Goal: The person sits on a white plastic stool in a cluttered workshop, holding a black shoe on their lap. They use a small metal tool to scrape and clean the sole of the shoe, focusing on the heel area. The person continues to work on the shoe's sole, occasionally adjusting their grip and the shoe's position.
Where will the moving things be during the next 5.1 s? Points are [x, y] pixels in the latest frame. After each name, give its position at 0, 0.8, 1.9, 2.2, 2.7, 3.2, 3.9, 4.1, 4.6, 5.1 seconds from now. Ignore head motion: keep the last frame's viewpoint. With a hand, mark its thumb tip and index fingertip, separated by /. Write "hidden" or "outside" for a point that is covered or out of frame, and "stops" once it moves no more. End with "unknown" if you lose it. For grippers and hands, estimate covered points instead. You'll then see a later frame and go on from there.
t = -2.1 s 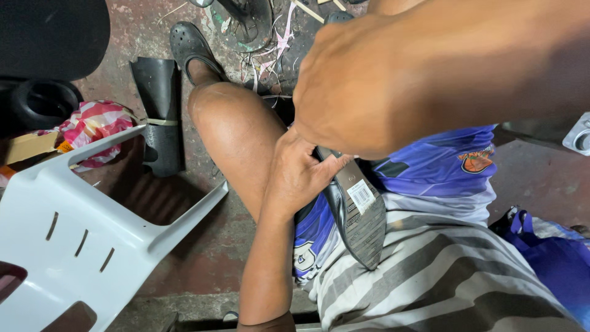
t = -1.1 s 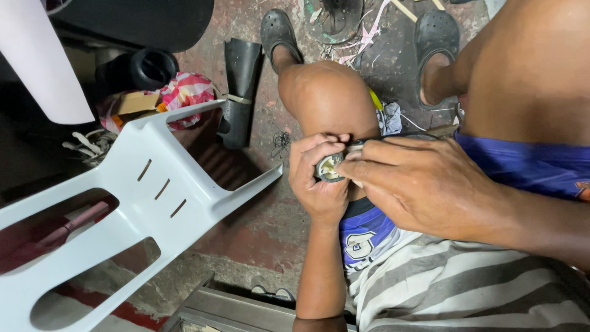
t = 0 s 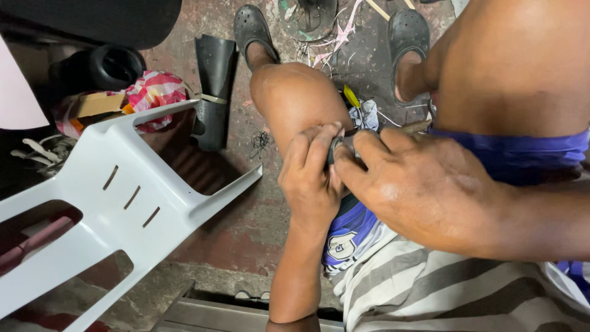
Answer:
black slingback heeled shoe: [339, 161] [374, 161] [385, 154] [376, 163] [371, 159] [376, 161] [372, 154] [371, 145] [376, 148] [375, 161]
wooden-handled metal awl: [410, 129] hidden [445, 122] [426, 164] [417, 160] [419, 159] [436, 145] [439, 142] [450, 133] [418, 158]
left hand: [339, 149]/[335, 123] [349, 132]/[350, 93] [369, 132]/[369, 105] [386, 145]/[377, 122] [379, 136]/[372, 114] [379, 136]/[375, 114] [362, 143]/[366, 111] [357, 132]/[364, 108] [359, 126]/[365, 104] [377, 136]/[373, 114]
right hand: [374, 186]/[351, 156] [400, 141]/[380, 112] [424, 125]/[406, 96] [400, 164]/[377, 136] [389, 156]/[377, 133] [397, 155]/[377, 130] [394, 146]/[383, 132] [400, 139]/[393, 134] [435, 134]/[402, 117] [393, 153]/[375, 130]

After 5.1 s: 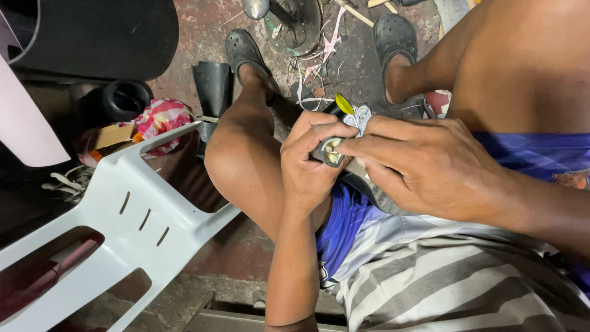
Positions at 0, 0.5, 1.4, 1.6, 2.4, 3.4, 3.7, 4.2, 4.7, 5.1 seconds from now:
black slingback heeled shoe: [356, 172] [355, 171] [359, 162] [369, 168] [354, 170] [366, 183] [357, 179] [348, 167] [359, 181] [346, 181]
wooden-handled metal awl: [392, 170] hidden hidden [397, 149] hidden [390, 170] [385, 170] [377, 171] stops
left hand: [357, 146]/[349, 126] [356, 146]/[352, 127] [336, 144]/[343, 119] [351, 145]/[348, 125] [347, 155]/[353, 130] [358, 151]/[349, 134] [358, 151]/[350, 133] [352, 144]/[349, 121] [345, 155]/[339, 138] [349, 154]/[343, 136]
right hand: [367, 165]/[347, 145] [370, 166]/[362, 149] [387, 147]/[375, 133] [387, 152]/[369, 132] [369, 170]/[359, 150] [386, 170]/[362, 146] [366, 175]/[348, 152] [368, 163]/[360, 151] [382, 179]/[355, 156] [359, 180]/[348, 159]

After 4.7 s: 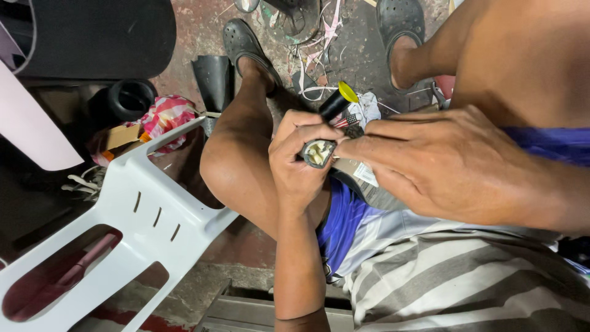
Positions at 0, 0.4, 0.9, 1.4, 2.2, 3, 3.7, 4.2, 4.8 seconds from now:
black slingback heeled shoe: [358, 172] [344, 172] [353, 151] [353, 173] [337, 146] [350, 139] [335, 73] [311, 85] [311, 85]
black slingback heeled shoe: hidden hidden hidden hidden hidden [582, 69] [468, 81] [457, 75] [516, 57]
wooden-handled metal awl: [364, 163] [368, 165] [374, 167] [380, 169] [410, 119] outside hidden hidden outside
left hand: [343, 146]/[334, 129] [346, 145]/[338, 126] [342, 131]/[346, 108] [350, 141]/[336, 130] [339, 138]/[339, 116] [337, 114]/[330, 99] [327, 73]/[321, 43] [349, 65]/[349, 56] [373, 137]/[374, 119]
right hand: [379, 170]/[349, 148] [355, 173]/[342, 151] [381, 146]/[377, 130] [375, 179]/[351, 152] [374, 174]/[356, 146] outside [471, 102]/[481, 79] [477, 73]/[492, 53] outside

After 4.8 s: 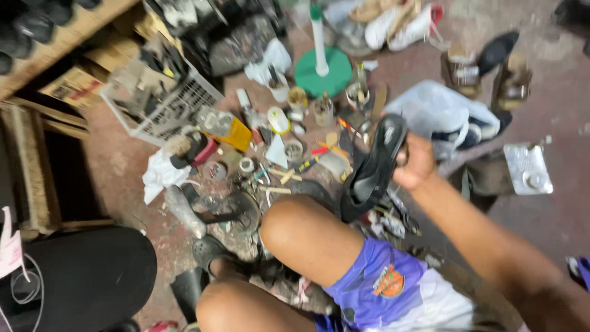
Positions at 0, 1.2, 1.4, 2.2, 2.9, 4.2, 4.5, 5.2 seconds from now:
black slingback heeled shoe: [373, 171] [314, 224] [313, 218] [315, 237] [335, 267] [319, 256] [319, 258] [322, 272]
wooden-handled metal awl: [402, 155] [339, 190] [330, 187] [321, 203] [354, 232] [327, 235] [321, 235] [332, 242]
left hand: [296, 240]/[291, 229] [292, 246]/[244, 214] [307, 234]/[312, 238] [282, 223]/[290, 196] [293, 219]/[314, 198] [281, 235]/[295, 208] [279, 236]/[292, 208] [272, 237]/[294, 212]
right hand: [400, 128]/[385, 119] [319, 160]/[301, 160] [311, 157]/[295, 159] [300, 224]/[300, 210] [350, 236]/[331, 220] [346, 245]/[320, 225] [330, 250]/[320, 231] [331, 244]/[311, 237]

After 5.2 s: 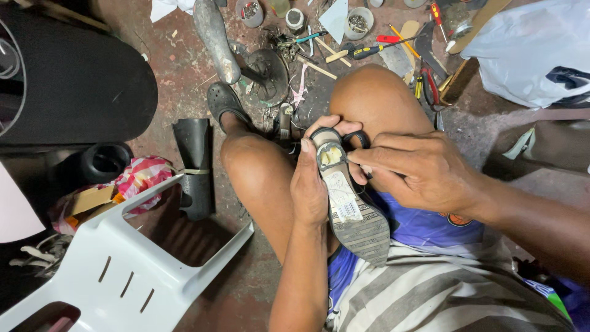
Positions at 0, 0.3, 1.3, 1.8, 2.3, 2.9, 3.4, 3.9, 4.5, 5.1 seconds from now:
black slingback heeled shoe: [345, 198] [343, 202] [345, 195] [339, 191] [342, 190] [338, 193] [338, 189] [340, 187] [339, 202] [341, 200]
wooden-handled metal awl: [378, 170] [372, 169] [351, 165] [371, 157] [372, 153] [363, 165] [358, 163] [379, 165] [375, 168] [416, 143]
left hand: [301, 140]/[335, 119] [300, 139]/[336, 119] [302, 142]/[331, 120] [303, 142]/[330, 119] [305, 142]/[332, 120] [294, 137]/[327, 117] [295, 140]/[323, 117] [298, 146]/[322, 120] [290, 144]/[322, 122] [296, 148]/[327, 126]
right hand: [373, 172]/[355, 155] [371, 169]/[352, 154] [351, 167]/[350, 155] [352, 163]/[351, 149] [353, 165]/[355, 146] [370, 168]/[350, 150] [372, 173]/[348, 149] [367, 167]/[347, 152] [356, 164]/[339, 151] [394, 143]/[376, 107]

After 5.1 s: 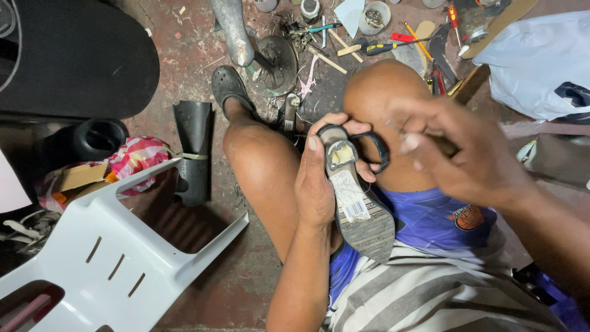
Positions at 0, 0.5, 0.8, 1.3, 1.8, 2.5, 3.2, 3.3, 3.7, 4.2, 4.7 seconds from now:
wooden-handled metal awl: [437, 143] [375, 159] [373, 156] [385, 159] [360, 159] [381, 154] [370, 150] [370, 150] [390, 158] [382, 159] [391, 161]
left hand: [310, 138]/[342, 118] [311, 140]/[339, 117] [318, 142]/[335, 116] [313, 138]/[338, 117] [306, 136]/[337, 116] [309, 135]/[337, 115] [329, 142]/[340, 120] [331, 140]/[342, 118] [315, 141]/[340, 121] stops
right hand: [413, 140]/[398, 102] [379, 166]/[364, 143] [374, 165]/[362, 141] [363, 151]/[362, 141] [362, 166]/[349, 148] [370, 151]/[354, 137] [384, 178]/[372, 142] [382, 179]/[369, 141] [366, 155]/[360, 142] [376, 159]/[357, 142] [387, 161]/[361, 140]

